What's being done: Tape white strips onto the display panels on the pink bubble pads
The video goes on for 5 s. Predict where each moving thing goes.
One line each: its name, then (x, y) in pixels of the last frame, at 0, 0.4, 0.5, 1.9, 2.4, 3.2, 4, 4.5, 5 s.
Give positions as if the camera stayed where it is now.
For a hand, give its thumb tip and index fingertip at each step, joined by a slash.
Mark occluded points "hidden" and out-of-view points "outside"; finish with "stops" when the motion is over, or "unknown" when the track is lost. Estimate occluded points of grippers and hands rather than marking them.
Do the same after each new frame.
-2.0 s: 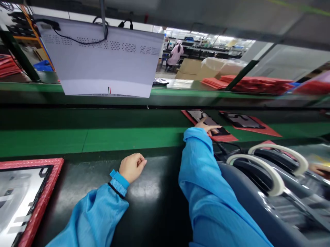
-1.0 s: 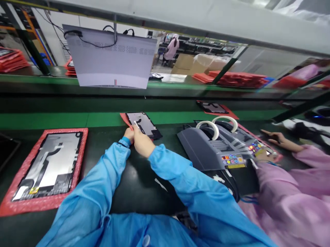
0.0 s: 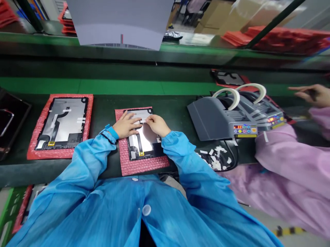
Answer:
white tape strip: hidden hidden hidden (251, 146) (260, 143) (174, 121) (165, 120) (166, 121) (158, 128)
white tape strip: hidden hidden hidden hidden (233, 142) (162, 132) (156, 132) stops
left hand: (138, 133)/(141, 127) (138, 133)/(142, 127) (138, 133)/(142, 123) (149, 125)/(148, 123) (158, 129)/(157, 127) (159, 131)/(156, 134) (153, 131)/(152, 135) (152, 129)/(150, 128) (153, 126)/(152, 129)
right hand: (146, 121)/(146, 124) (145, 121)/(143, 123) (145, 120)/(143, 123) (256, 142)/(252, 149) (231, 140)/(253, 148) (166, 131)/(175, 125) (160, 131)/(167, 123) (160, 132)/(168, 124) (160, 130)/(162, 129)

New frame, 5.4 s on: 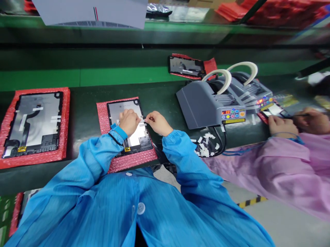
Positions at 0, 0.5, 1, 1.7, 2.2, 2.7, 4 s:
display panel on pink bubble pad: (129, 129) (129, 129) (128, 130) (49, 124) (37, 125) (41, 120) (41, 120)
display panel on pink bubble pad: (187, 67) (187, 67) (187, 67) (187, 67) (187, 67) (157, 59) (123, 124)
white tape strip: (142, 120) (142, 118) (57, 112) stops
left hand: (139, 119)/(137, 122) (139, 121)/(136, 121) (111, 124)/(104, 123) (23, 118)/(17, 115) (19, 115)/(14, 109) (151, 85)/(151, 87) (109, 116)/(108, 117)
right hand: (145, 120)/(146, 122) (147, 121)/(147, 122) (144, 126)/(144, 122) (67, 123)/(69, 113) (118, 93)/(116, 93) (167, 74)/(165, 76) (226, 127)/(224, 134)

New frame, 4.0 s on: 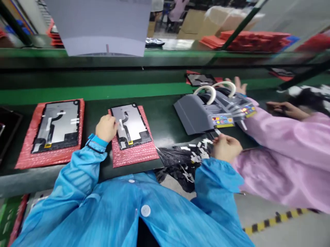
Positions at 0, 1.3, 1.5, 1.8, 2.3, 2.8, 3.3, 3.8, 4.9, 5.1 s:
white tape strip: (217, 132) (126, 114) (127, 114) (128, 114) (128, 114) (128, 114) (128, 114) (128, 114) hidden hidden
white tape strip: hidden hidden hidden hidden (217, 132) (233, 130) (239, 129) (166, 114) (148, 112) (148, 112)
white tape strip: hidden hidden hidden hidden hidden hidden (218, 130) (156, 128) (142, 123) (142, 124)
left hand: (118, 123)/(117, 124) (124, 122)/(129, 119) (124, 122)/(129, 119) (123, 122)/(128, 116) (129, 118)/(131, 115) (152, 134)/(152, 134) (154, 129)/(154, 129) (158, 128)/(152, 129) (139, 123)/(138, 125) (139, 123)/(138, 126)
right hand: (218, 131)/(217, 137) (126, 115)/(130, 117) (125, 117)/(131, 116) (139, 115)/(146, 118) (221, 129)/(216, 137) (230, 131)/(228, 136) (220, 129)/(236, 136) (158, 127)/(169, 120) (145, 123)/(150, 115) (145, 124)/(149, 115)

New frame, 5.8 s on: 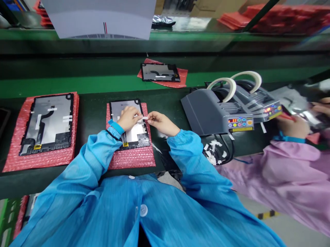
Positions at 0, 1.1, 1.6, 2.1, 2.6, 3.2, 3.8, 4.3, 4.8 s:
display panel on pink bubble pad: (129, 128) (129, 128) (129, 128) (129, 127) (119, 130) (43, 133) (41, 129) stops
display panel on pink bubble pad: (160, 73) (160, 73) (160, 73) (160, 73) (160, 73) (160, 73) (114, 74) (107, 72) (128, 129)
white tape strip: (144, 118) (143, 118) (61, 120) stops
left hand: (140, 116)/(140, 118) (139, 119)/(137, 122) (124, 117)/(121, 116) (112, 124)/(111, 125) (103, 121)/(102, 123) (23, 126)/(16, 123) (106, 142)/(108, 135) (111, 117)/(108, 117) (119, 142)/(118, 143)

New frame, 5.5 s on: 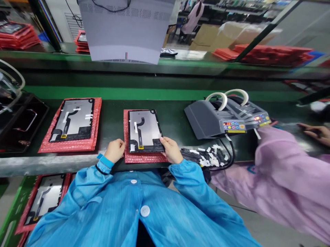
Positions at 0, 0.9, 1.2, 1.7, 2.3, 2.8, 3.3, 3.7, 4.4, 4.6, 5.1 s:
white tape strip: hidden (231, 137) (170, 124) (143, 124) (143, 124) (141, 122) (141, 122) hidden hidden hidden hidden
white tape strip: hidden hidden hidden hidden hidden (229, 139) (252, 137) (252, 136) (178, 120) (174, 120) (166, 123)
white tape strip: hidden hidden hidden hidden hidden hidden hidden (229, 136) (165, 129) (164, 129) (157, 131)
left hand: (124, 143)/(125, 148) (134, 129)/(133, 130) (138, 128)/(142, 127) (138, 130)/(143, 127) (138, 129)/(142, 124) (138, 127)/(142, 124) (146, 121)/(147, 119) (156, 126)/(156, 126) (160, 128)/(157, 132) (160, 129)/(157, 132) (153, 131)/(151, 134)
right hand: (158, 135)/(160, 143) (233, 139)/(232, 143) (175, 125)/(174, 128) (146, 122)/(144, 125) (143, 122)/(145, 123) (237, 138)/(226, 146) (249, 137)/(247, 143) (232, 134)/(247, 140) (169, 129)/(178, 124) (166, 129)/(174, 124) (159, 131)/(165, 126)

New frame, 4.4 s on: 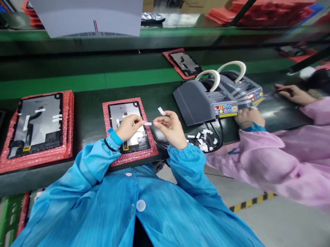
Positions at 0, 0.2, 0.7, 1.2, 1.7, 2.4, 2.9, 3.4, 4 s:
white tape strip: (161, 111) (157, 111) (151, 113) (150, 115) (142, 123) (141, 121) stops
white tape strip: (147, 123) (146, 124) (141, 125) stops
left hand: (143, 122)/(141, 126) (143, 122)/(140, 126) (138, 124)/(137, 127) (139, 125)/(137, 128) (139, 120)/(137, 122) (138, 118)/(136, 122) (137, 120)/(136, 123) (137, 121)/(137, 124) (138, 123)/(135, 125)
right hand: (152, 123)/(163, 115) (148, 123)/(159, 115) (145, 123)/(151, 116) (146, 125)/(149, 117) (144, 123)/(146, 125) (142, 120)/(146, 123) (143, 120)/(146, 122) (144, 121)/(144, 123) (145, 122)/(144, 123)

